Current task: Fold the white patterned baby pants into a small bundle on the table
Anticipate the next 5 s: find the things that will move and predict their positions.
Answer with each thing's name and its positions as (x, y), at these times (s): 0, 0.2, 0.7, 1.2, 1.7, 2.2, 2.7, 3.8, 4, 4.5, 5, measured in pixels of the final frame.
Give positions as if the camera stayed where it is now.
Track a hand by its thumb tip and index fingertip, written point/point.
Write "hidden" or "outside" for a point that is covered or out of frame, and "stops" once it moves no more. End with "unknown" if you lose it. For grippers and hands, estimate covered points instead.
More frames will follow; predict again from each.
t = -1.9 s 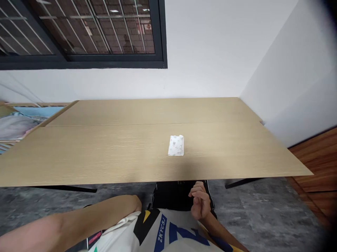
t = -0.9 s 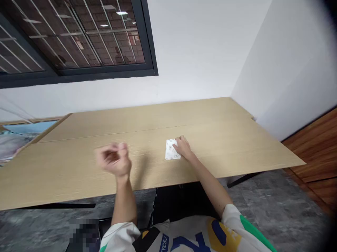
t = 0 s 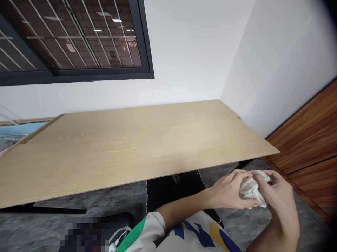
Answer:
white patterned baby pants: (253, 188) (255, 183) (256, 186) (217, 175) (177, 144) (173, 146) (177, 146) (174, 144) (172, 145) (165, 152) (163, 151)
left hand: (268, 214)/(257, 176) (263, 204)/(257, 181) (256, 193)/(254, 186) (193, 146)/(194, 146) (154, 126)/(155, 128) (160, 130)/(158, 131) (175, 133)/(174, 134) (196, 162)/(196, 166) (189, 162)/(191, 166) (155, 173)/(157, 177) (162, 172)/(160, 169)
right hand: (254, 173)/(258, 175) (254, 169)/(260, 173) (257, 169)/(257, 166) (235, 163)/(235, 156) (190, 125)/(190, 122) (182, 127)/(180, 128) (182, 126)/(181, 126) (180, 124)/(180, 122) (176, 122)/(176, 120) (161, 127)/(160, 124) (147, 139)/(147, 134)

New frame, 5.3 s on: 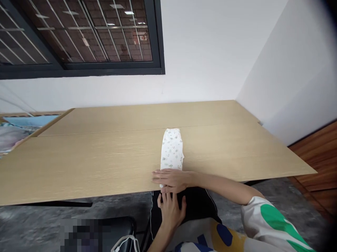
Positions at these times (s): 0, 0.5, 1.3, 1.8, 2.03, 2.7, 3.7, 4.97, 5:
white patterned baby pants: (172, 156) (172, 158) (176, 157) (178, 159) (183, 166) (181, 153) (181, 152) (183, 167) (183, 167)
left hand: (180, 196)/(176, 189) (178, 195)/(177, 183) (173, 187)/(174, 179) (172, 189)/(177, 185) (176, 194)/(179, 192) (184, 176)/(181, 166) (186, 177)/(181, 168) (176, 183)/(175, 177) (175, 183)/(174, 177)
right hand: (162, 193)/(151, 182) (165, 150)/(161, 143) (170, 144)/(165, 136) (190, 186)/(184, 182) (192, 190)/(188, 188) (183, 140)/(182, 140) (173, 164)/(167, 158) (194, 186)/(187, 176) (194, 186)/(187, 176)

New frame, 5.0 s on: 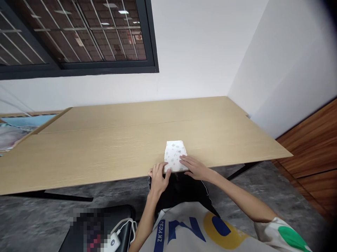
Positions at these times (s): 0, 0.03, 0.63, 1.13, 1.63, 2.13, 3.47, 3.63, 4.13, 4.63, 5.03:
white patterned baby pants: (175, 155) (175, 156) (177, 149) (176, 147) (175, 147) (175, 147) (175, 143) (176, 141) (175, 144) (176, 143) (191, 152)
left hand: (169, 169)/(169, 164) (168, 169)/(168, 164) (170, 163)/(166, 155) (178, 158)/(175, 150) (180, 153)/(174, 142) (179, 155)/(163, 144) (178, 154)/(173, 146) (184, 158)/(178, 151) (184, 157)/(179, 150) (171, 149)/(167, 149) (187, 157)/(186, 159)
right hand: (186, 172)/(179, 163) (186, 172)/(179, 164) (185, 145)/(184, 144) (184, 141)/(184, 138) (178, 150)/(175, 141) (183, 149)/(182, 138) (174, 135)/(171, 130) (168, 149)/(163, 145) (173, 144)/(168, 140) (178, 135)/(177, 130) (191, 146)/(191, 144)

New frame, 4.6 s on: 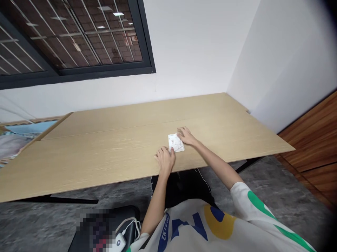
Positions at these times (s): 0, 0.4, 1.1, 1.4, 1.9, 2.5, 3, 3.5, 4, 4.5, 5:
white patterned baby pants: (176, 143) (191, 151) (238, 174) (231, 165) (217, 166) (188, 147) (178, 148) (175, 141) (176, 143) (176, 139) (168, 140)
left hand: (172, 149)/(167, 150) (188, 156)/(186, 158) (241, 183)/(241, 173) (226, 166)/(229, 160) (212, 161)/(216, 156) (162, 126)/(164, 124) (159, 127)/(161, 129) (158, 122)/(160, 124) (182, 132)/(180, 134) (200, 157)/(196, 158) (175, 153)/(177, 161)
right hand: (177, 134)/(176, 129) (191, 145)/(191, 143) (238, 158)/(239, 158) (230, 167)/(235, 153) (220, 163)/(219, 150) (210, 128)/(210, 125) (188, 123)/(185, 125) (183, 119)/(182, 120) (183, 118)/(182, 119) (182, 119)/(181, 120) (174, 116)/(173, 116)

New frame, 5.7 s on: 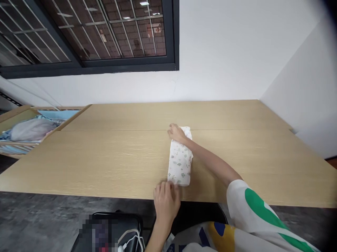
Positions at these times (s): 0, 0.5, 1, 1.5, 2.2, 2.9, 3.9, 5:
white patterned baby pants: (181, 159) (181, 154) (180, 157) (181, 158) (189, 169) (192, 164) (189, 159) (192, 179)
left hand: (175, 185)/(174, 185) (190, 197)/(184, 183) (189, 197)/(185, 182) (187, 194)/(182, 179) (178, 201)/(185, 199) (193, 191)/(190, 179) (196, 190)/(190, 178) (189, 201)/(185, 188)
right hand: (169, 130)/(169, 127) (173, 180)/(163, 172) (174, 138)/(172, 131) (177, 140)/(174, 131) (201, 201)/(193, 200) (198, 151)/(196, 150) (179, 173)/(173, 164) (205, 201)/(196, 197)

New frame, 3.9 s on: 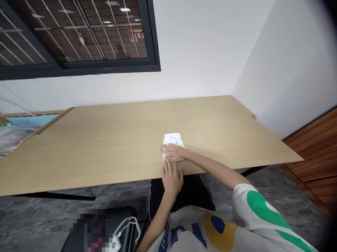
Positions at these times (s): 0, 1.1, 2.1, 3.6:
white patterned baby pants: (173, 145) (176, 160) (172, 150) (176, 142)
left hand: (180, 169)/(174, 161) (173, 176)/(170, 168) (174, 157)/(172, 148) (171, 149)/(165, 144)
right hand: (165, 158)/(160, 151) (187, 176)/(179, 173) (176, 152)/(171, 144) (179, 134)/(181, 128)

